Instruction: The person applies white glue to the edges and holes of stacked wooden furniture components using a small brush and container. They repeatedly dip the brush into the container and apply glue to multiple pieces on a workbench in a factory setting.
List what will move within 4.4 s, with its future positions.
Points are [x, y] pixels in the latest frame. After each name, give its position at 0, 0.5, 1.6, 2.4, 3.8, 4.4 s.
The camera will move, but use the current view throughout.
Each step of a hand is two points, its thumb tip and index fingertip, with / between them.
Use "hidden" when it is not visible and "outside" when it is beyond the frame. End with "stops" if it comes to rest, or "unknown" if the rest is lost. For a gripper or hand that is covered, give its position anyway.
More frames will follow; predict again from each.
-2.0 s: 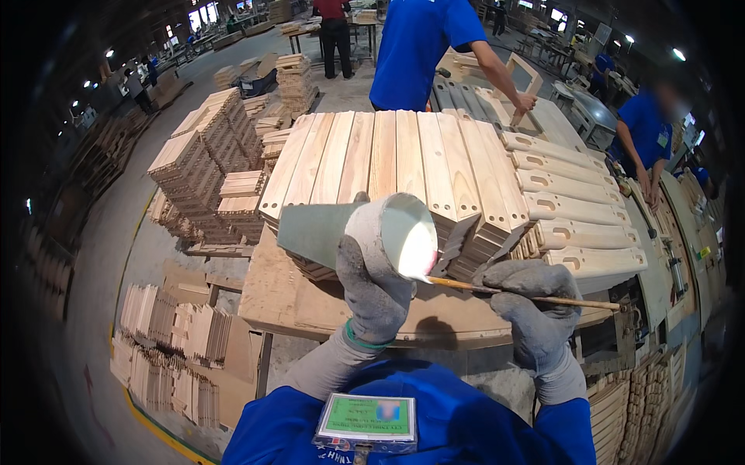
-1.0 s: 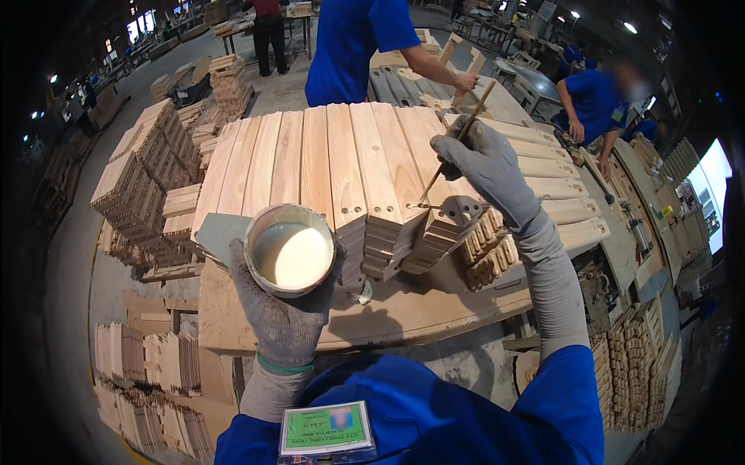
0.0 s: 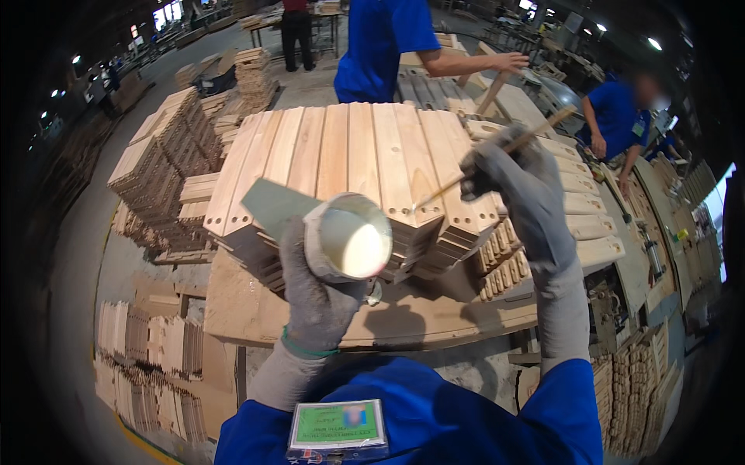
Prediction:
white glue cup with green flap: [348, 237] [376, 242] [374, 252] [366, 252] [415, 242] [413, 249]
thin wooden glue brush: [491, 159] [503, 256] [509, 166] [503, 166] [525, 300] [547, 172]
left hand: [297, 248]/[335, 211] [322, 227]/[355, 194] [316, 245]/[351, 223] [306, 243]/[345, 222] [351, 227]/[403, 198] [357, 234]/[402, 215]
right hand: [483, 145]/[477, 153] [490, 263]/[497, 245] [490, 162]/[497, 175] [485, 174]/[483, 170] [502, 308]/[514, 295] [535, 168]/[535, 175]

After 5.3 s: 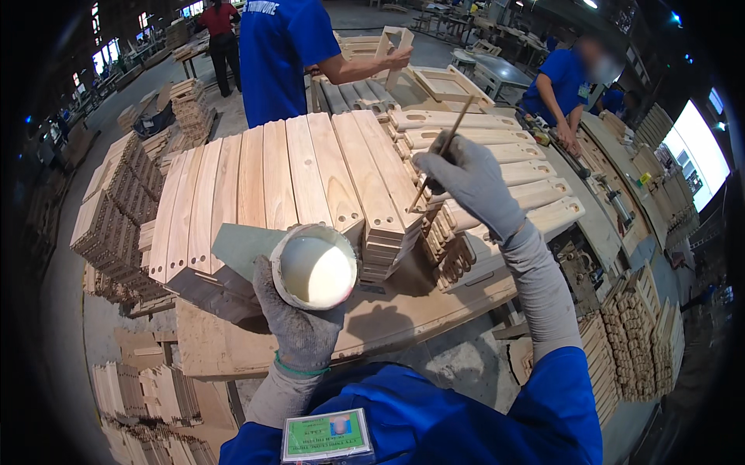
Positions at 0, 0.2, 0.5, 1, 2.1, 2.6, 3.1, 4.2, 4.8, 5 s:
white glue cup with green flap: [314, 266] [313, 267] [312, 263] [342, 274] [241, 342] [226, 375] [251, 398] [135, 352] [121, 329] [122, 326]
thin wooden glue brush: [442, 152] [434, 158] [449, 157] [465, 256] [413, 337] [386, 332] [315, 368] [199, 308] stops
small glue-soaked wiping rag: hidden hidden hidden hidden [327, 307] [327, 307] [327, 307] [250, 318] [164, 269] [171, 270]
left hand: [272, 267]/[282, 242] [260, 264]/[287, 238] [254, 259]/[292, 231] [297, 263]/[335, 231] [284, 343]/[237, 318] [228, 374]/[222, 359] [261, 404]/[248, 370] [111, 344]/[136, 319] [119, 324]/[125, 303] [123, 324]/[125, 305]
right hand: [421, 162]/[433, 165] [415, 163]/[428, 168] [435, 159]/[438, 159] [422, 272]/[445, 263] [421, 359]/[421, 348] [391, 337]/[384, 326] [267, 370]/[266, 362] [263, 318]/[259, 304] [172, 272]/[175, 260] [180, 275]/[180, 262]

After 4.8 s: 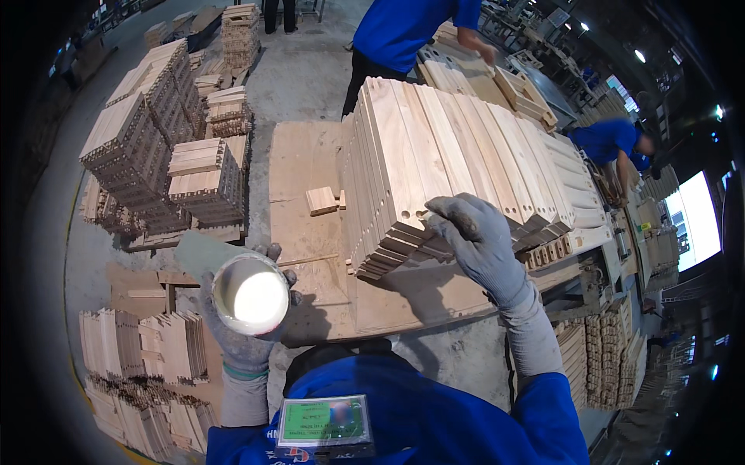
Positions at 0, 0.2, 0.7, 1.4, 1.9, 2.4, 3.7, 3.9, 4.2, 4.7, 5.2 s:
white glue cup with green flap: [250, 294] [243, 289] [244, 277] [249, 270] [250, 266] [248, 265] [254, 257] [258, 256] stops
small glue-soaked wiping rag: [426, 216] [421, 217] [448, 213] [483, 211] [480, 216] [499, 217] [537, 213] [529, 213] [530, 211] [545, 213] [556, 215]
left hand: [264, 288]/[248, 251] [263, 287]/[239, 252] [268, 281]/[229, 244] [285, 272]/[237, 238] [290, 265]/[245, 229] [277, 266]/[242, 232] [286, 259]/[246, 225] [292, 257]/[260, 221] [291, 255]/[259, 220] [297, 257]/[257, 216] [290, 259]/[251, 220]
right hand: [437, 221]/[436, 208] [432, 225]/[428, 210] [460, 217]/[460, 208] [489, 215]/[487, 208] [486, 219]/[487, 217] [509, 220]/[506, 219] [542, 218]/[537, 218] [534, 213]/[531, 215] [540, 212]/[536, 215] [550, 215]/[547, 215] [562, 216]/[557, 216]

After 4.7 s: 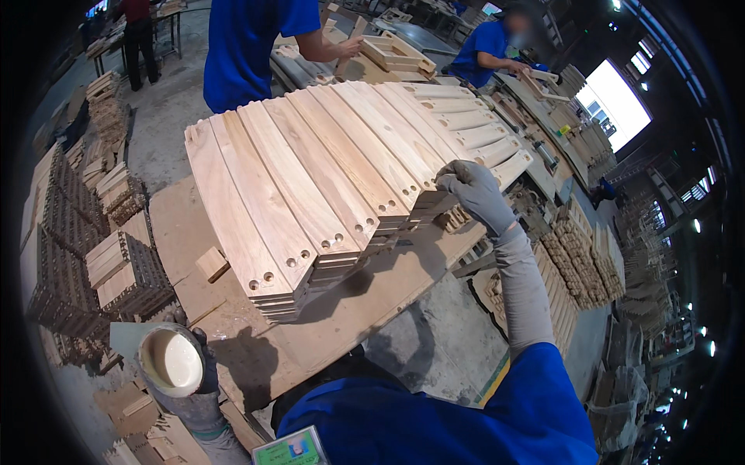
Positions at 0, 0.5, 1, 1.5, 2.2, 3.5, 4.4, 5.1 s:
white glue cup with green flap: [171, 360] [172, 359] [172, 361] [173, 359] [173, 359] [447, 380] [432, 456] [311, 440]
thin wooden glue brush: [206, 314] [206, 314] [206, 314] [206, 314] [206, 314] [391, 321] [453, 175] [420, 179]
small glue-soaked wiping rag: [438, 181] [453, 176] [463, 174] [471, 174] [476, 171] [389, 263] stops
left hand: [203, 347]/[154, 326] [201, 350]/[150, 334] [204, 349]/[149, 336] [204, 346]/[147, 335] [203, 347]/[148, 334] [480, 386]/[440, 348] [448, 421]/[410, 431] outside/[286, 397]
right hand: [445, 179]/[443, 180] [461, 173]/[457, 174] [471, 165]/[466, 167] [472, 173]/[473, 175] [476, 167]/[480, 169] [460, 357]/[428, 301] [464, 195]/[477, 182] [427, 202]/[442, 186]

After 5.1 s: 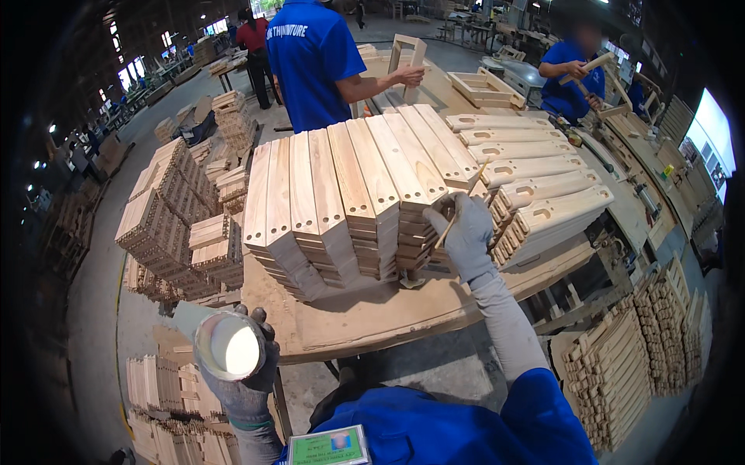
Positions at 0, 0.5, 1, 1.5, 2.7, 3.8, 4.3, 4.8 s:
white glue cup with green flap: [229, 345] [210, 339] [193, 343] [179, 349] [215, 317] [230, 282] [232, 262] [232, 259]
thin wooden glue brush: [460, 207] [428, 213] [382, 221] [355, 199] [323, 283] [281, 308] [301, 188] [306, 197]
pair of mitred wooden slats: [362, 165] [360, 166] [357, 147] stops
pair of mitred wooden slats: [315, 178] [315, 178] [318, 179] [318, 161] stops
left hand: [194, 341]/[234, 310] [192, 335]/[217, 311] [187, 338]/[197, 314] [190, 343]/[181, 320] [180, 308]/[206, 281] [200, 282]/[230, 258] [202, 259]/[227, 242] [200, 256]/[226, 237]
right hand: [426, 219]/[447, 206] [383, 234]/[403, 215] [336, 248]/[354, 234] [303, 237]/[325, 216] [240, 311]/[243, 296] [239, 307]/[245, 297] [234, 209]/[256, 212] [245, 217]/[266, 219]

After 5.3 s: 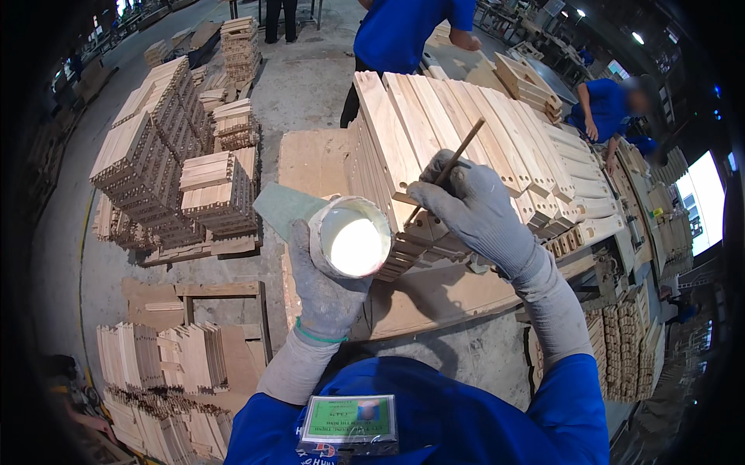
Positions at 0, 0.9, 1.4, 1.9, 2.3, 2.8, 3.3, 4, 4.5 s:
white glue cup with green flap: [349, 237] [355, 254] [344, 237] [347, 240] [345, 242] [343, 257] [422, 277] [414, 273] [413, 278]
thin wooden glue brush: [443, 173] [492, 304] [504, 170] [491, 179] [485, 176] [488, 170] [521, 271] [544, 177] [528, 271]
left hand: [289, 227]/[335, 203] [294, 267]/[323, 216] [286, 235]/[327, 206] [289, 233]/[329, 207] [288, 234]/[328, 208] [285, 261]/[320, 227] [362, 286]/[394, 229] [433, 275]/[382, 239] [369, 299]/[384, 242]
right hand: [419, 190]/[431, 195] [459, 313]/[464, 294] [485, 163]/[485, 175] [471, 186]/[475, 195] [462, 190]/[466, 195] [470, 179]/[469, 185] [506, 287]/[504, 268] [531, 177]/[524, 180] [498, 285]/[504, 275]

